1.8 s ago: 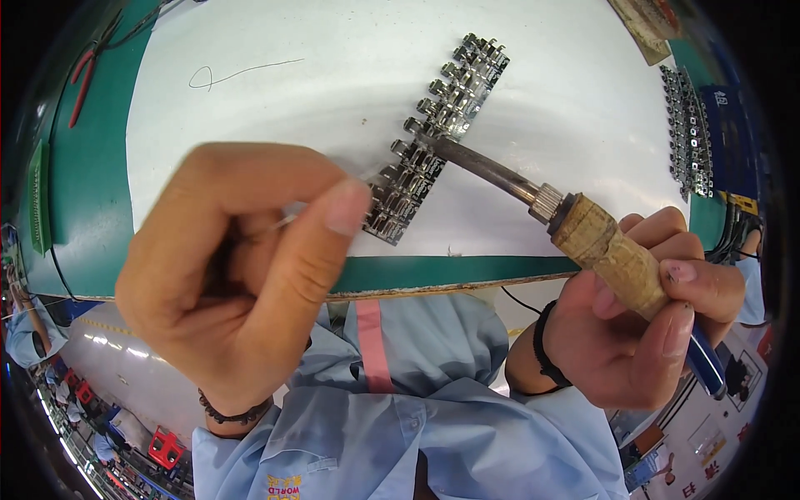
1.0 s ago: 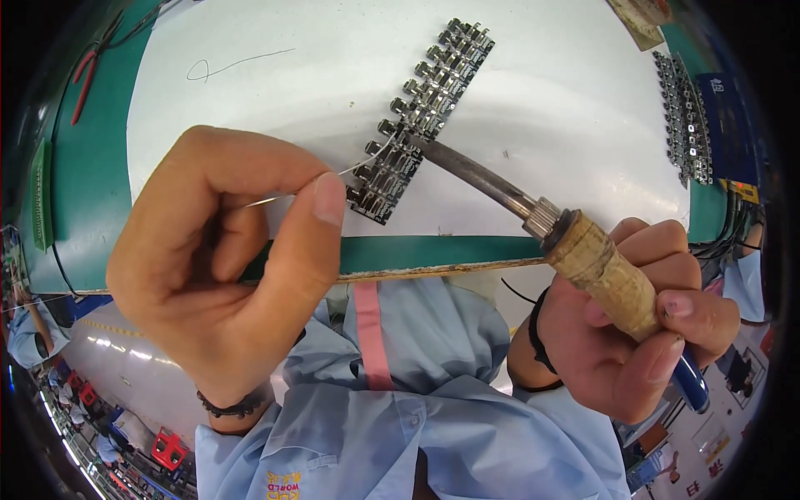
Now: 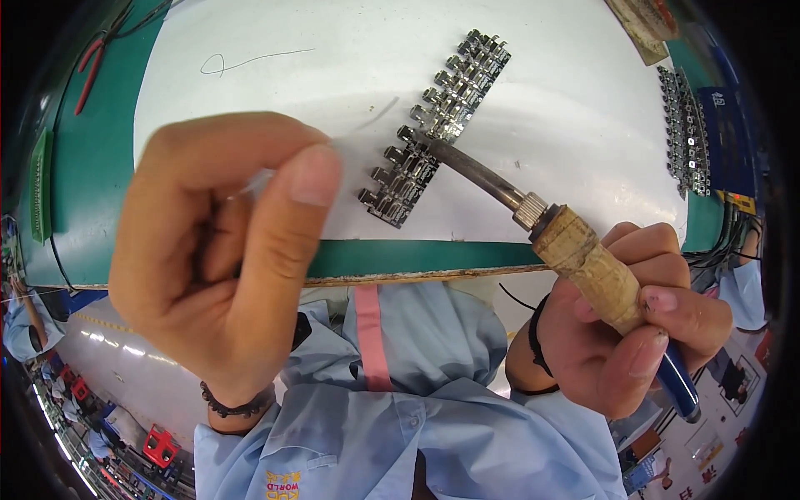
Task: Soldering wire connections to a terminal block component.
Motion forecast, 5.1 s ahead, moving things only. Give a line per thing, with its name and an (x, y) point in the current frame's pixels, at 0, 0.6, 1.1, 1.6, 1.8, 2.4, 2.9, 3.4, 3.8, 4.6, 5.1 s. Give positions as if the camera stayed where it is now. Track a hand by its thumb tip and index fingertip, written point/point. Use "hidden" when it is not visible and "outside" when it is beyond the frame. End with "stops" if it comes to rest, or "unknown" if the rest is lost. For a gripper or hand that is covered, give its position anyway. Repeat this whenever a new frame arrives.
soldering iron with cork and blue handle: (568, 242) (581, 244) (574, 236) (571, 241) (571, 243) (581, 282) (565, 266) (572, 258) (559, 263) (555, 255) (559, 252)
long solder wire: (335, 140) (349, 179) (352, 177) (353, 175) (335, 172) (346, 191) (334, 193) (355, 116) (345, 84) (361, 67) (365, 66)
left hand: (312, 170)/(291, 157) (335, 187)/(312, 180) (333, 187)/(313, 175) (333, 184)/(314, 180) (324, 182)/(297, 180) (325, 194)/(310, 192) (326, 193)/(310, 191) (365, 113)/(347, 113) (377, 120)/(351, 125) (412, 143)/(384, 141) (417, 141)/(394, 141)
right hand: (643, 351)/(656, 292) (656, 346)/(671, 290) (652, 329)/(668, 276) (647, 338)/(664, 285) (649, 345)/(663, 294) (646, 396)/(660, 335) (634, 384)/(651, 321) (642, 374)/(658, 312) (625, 383)/(645, 315) (635, 383)/(644, 312) (643, 376)/(648, 310)

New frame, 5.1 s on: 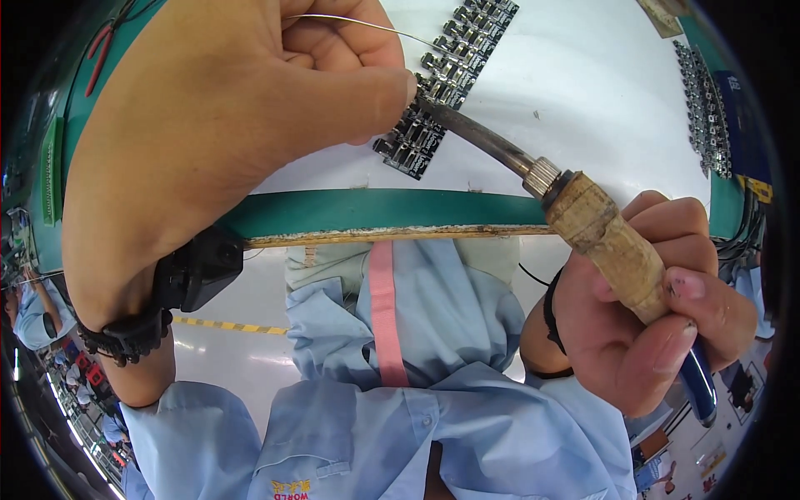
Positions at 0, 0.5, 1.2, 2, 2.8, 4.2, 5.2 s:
soldering iron with cork and blue handle: (582, 212) (583, 213) (640, 244) (631, 232) (621, 216) (641, 205) (624, 199)
long solder wire: (368, 22) (374, 27) (373, 28) (339, 165) (383, 163) (403, 151) (309, 122)
left hand: (425, 96)/(401, 96) (437, 103)/(409, 97) (422, 101)/(396, 95) (332, 169)/(311, 170) (384, 167)/(359, 168) (393, 149)/(372, 140) (311, 125)/(288, 118)
right hand: (673, 360)/(680, 281) (669, 362)/(676, 286) (698, 356)/(708, 307) (701, 350)/(705, 294) (699, 326)/(701, 270) (721, 286)/(713, 226) (716, 304)/(706, 252)

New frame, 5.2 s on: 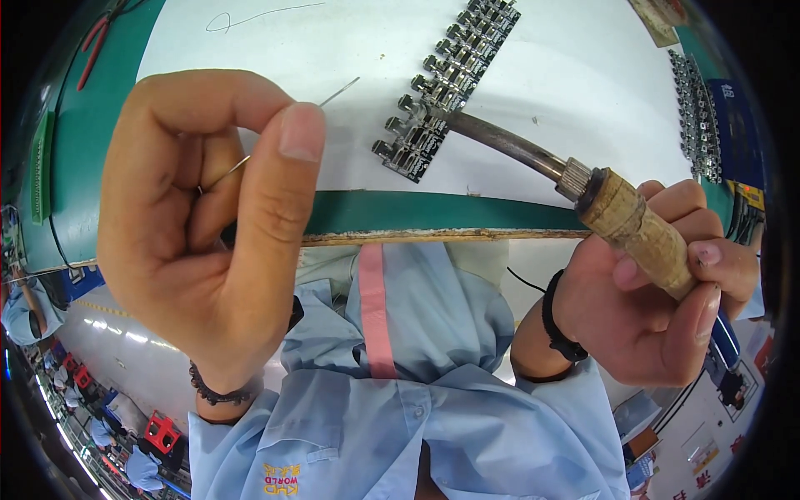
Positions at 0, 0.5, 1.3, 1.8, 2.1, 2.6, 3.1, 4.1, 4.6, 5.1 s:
soldering iron with cork and blue handle: (612, 206) (588, 257) (550, 291) (532, 263) (533, 269) (549, 279) (581, 273) (573, 235) (589, 290) (544, 284)
long solder wire: (290, 125) (322, 170) (314, 172) (320, 170) (328, 165) (249, 134) (322, 168) (294, 146) (305, 180) (314, 187)
left hand: (292, 128)/(269, 120) (327, 159)/(301, 161) (330, 158)/(298, 161) (330, 156)/(302, 159) (342, 158)/(316, 156) (253, 126)/(227, 131) (318, 158)/(297, 159) (295, 140)/(270, 143) (312, 160)/(278, 177) (321, 171)/(293, 185)
right hand: (705, 312)/(696, 260) (657, 388)/(673, 321) (610, 431)/(634, 366) (601, 427)/(627, 350) (587, 438)/(616, 363) (586, 457)/(627, 372) (643, 408)/(666, 341) (655, 353)/(671, 288) (648, 429)/(673, 356) (608, 441)/(641, 360)

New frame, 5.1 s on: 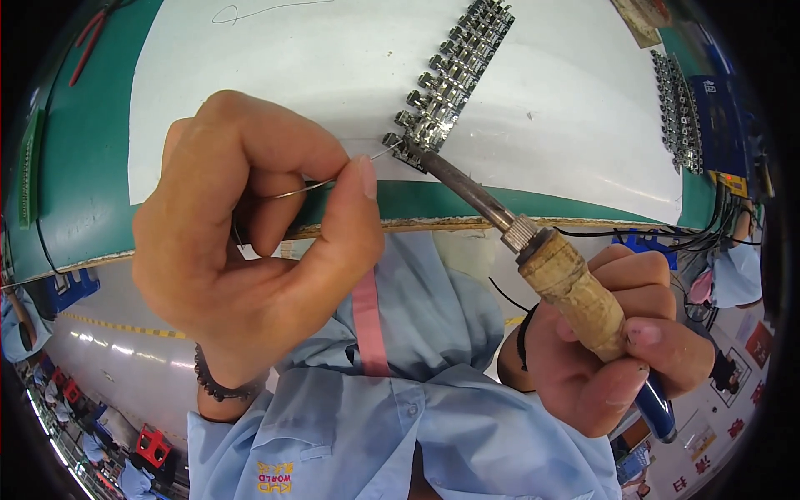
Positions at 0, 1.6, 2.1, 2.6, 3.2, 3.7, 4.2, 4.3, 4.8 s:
soldering iron with cork and blue handle: (552, 262) (542, 260) (546, 256) (590, 267) (657, 201) (616, 46) (632, 71) stops
long solder wire: (335, 179) (324, 181) (334, 178) (286, 94) (324, 175) (230, 133) (240, 176) (236, 177) (237, 189)
metal terminal block strip: (451, 84) (451, 84) (451, 84) (451, 84) (448, 81) (439, 75) (472, 110) (474, 109) (464, 119)
left hand: (340, 164)/(318, 175) (331, 166)/(317, 162) (347, 163)/(334, 163) (295, 106)/(256, 93) (358, 163)/(343, 105) (282, 133)/(270, 72) (287, 166)/(271, 94) (288, 164)/(271, 91) (289, 175)/(273, 97)
right hand: (626, 396)/(644, 322) (626, 386)/(643, 314) (615, 367)/(635, 308) (651, 379)/(663, 322) (680, 333)/(708, 263) (523, 122)/(592, 44) (532, 180)/(638, 89) (534, 181)/(643, 91) (534, 182)/(646, 98)

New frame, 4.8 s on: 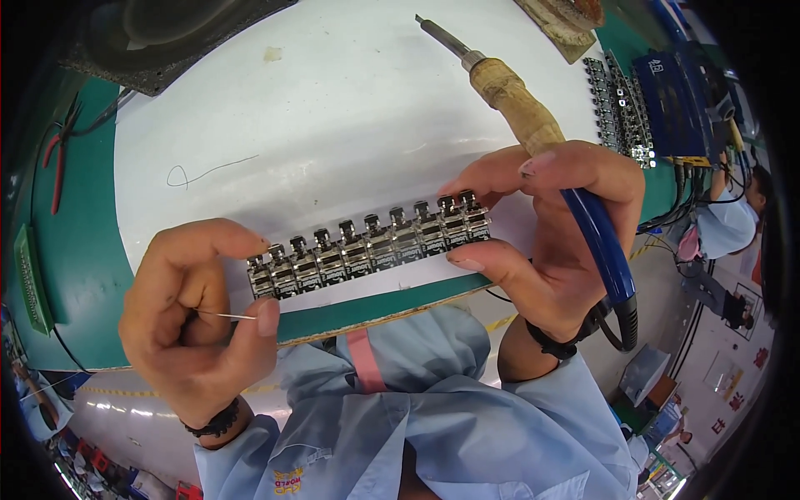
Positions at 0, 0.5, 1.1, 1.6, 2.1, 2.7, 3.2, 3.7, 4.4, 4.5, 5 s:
soldering iron with cork and blue handle: (540, 135) (546, 139) (543, 136) (542, 140) (541, 134) (535, 134) (528, 129) (567, 137) (575, 156) (577, 157) (592, 159)
long solder wire: (229, 315) (235, 319) (242, 319) (241, 319) (243, 315) (246, 319) (251, 326) (257, 319) (270, 316) (271, 314) (265, 319)
metal terminal block strip: (371, 245) (361, 253) (358, 255) (358, 257) (360, 254) (360, 254) (372, 251) (389, 245) (399, 255) stops
left hand: (261, 293)/(230, 234) (266, 298)/(236, 237) (262, 305)/(234, 242) (271, 300)/(238, 242) (274, 297)/(241, 236) (278, 306)/(245, 240) (278, 317)/(244, 243) (287, 302)/(258, 232) (288, 277)/(271, 221) (290, 278)/(277, 221) (283, 283)/(268, 218)
right hand: (445, 264)/(550, 161) (449, 267)/(549, 172) (457, 250)/(552, 157) (460, 249)/(548, 159) (465, 244)/(549, 156) (459, 252)/(545, 166) (461, 250)/(544, 163) (493, 257)/(585, 169) (480, 305)/(570, 209) (481, 304)/(572, 192) (534, 303)/(627, 210)

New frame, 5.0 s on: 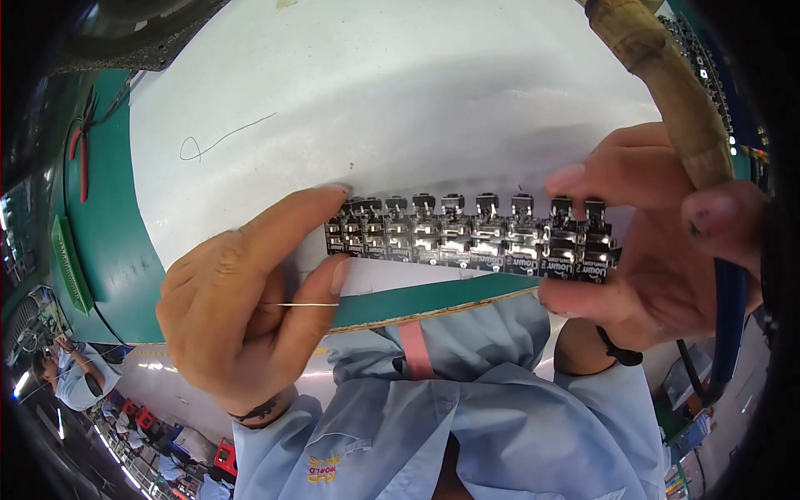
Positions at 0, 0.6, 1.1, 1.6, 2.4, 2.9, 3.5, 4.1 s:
soldering iron with cork and blue handle: (698, 137) (677, 103) (680, 103) (654, 111) (570, 112) (613, 111) (610, 116) (610, 134)
long solder wire: (302, 305) (324, 296) hidden hidden (494, 236) (465, 238) (429, 235) hidden
metal terminal block strip: (465, 235) (476, 228) (36, 330) hidden hidden hidden hidden hidden
left hand: (327, 262)/(306, 190) (359, 259)/(336, 184) (91, 308)/(82, 306) (79, 287)/(94, 293) (471, 263)/(463, 262) (404, 317)/(422, 308) (339, 294)/(361, 278) (350, 311)/(369, 276)
right hand: (616, 308)/(741, 215) (568, 299)/(698, 177) (607, 245)/(671, 130) (577, 216)/(626, 145) (512, 228)/(541, 214) (560, 181)/(572, 182) (557, 199)/(566, 198) (556, 213)/(567, 206)

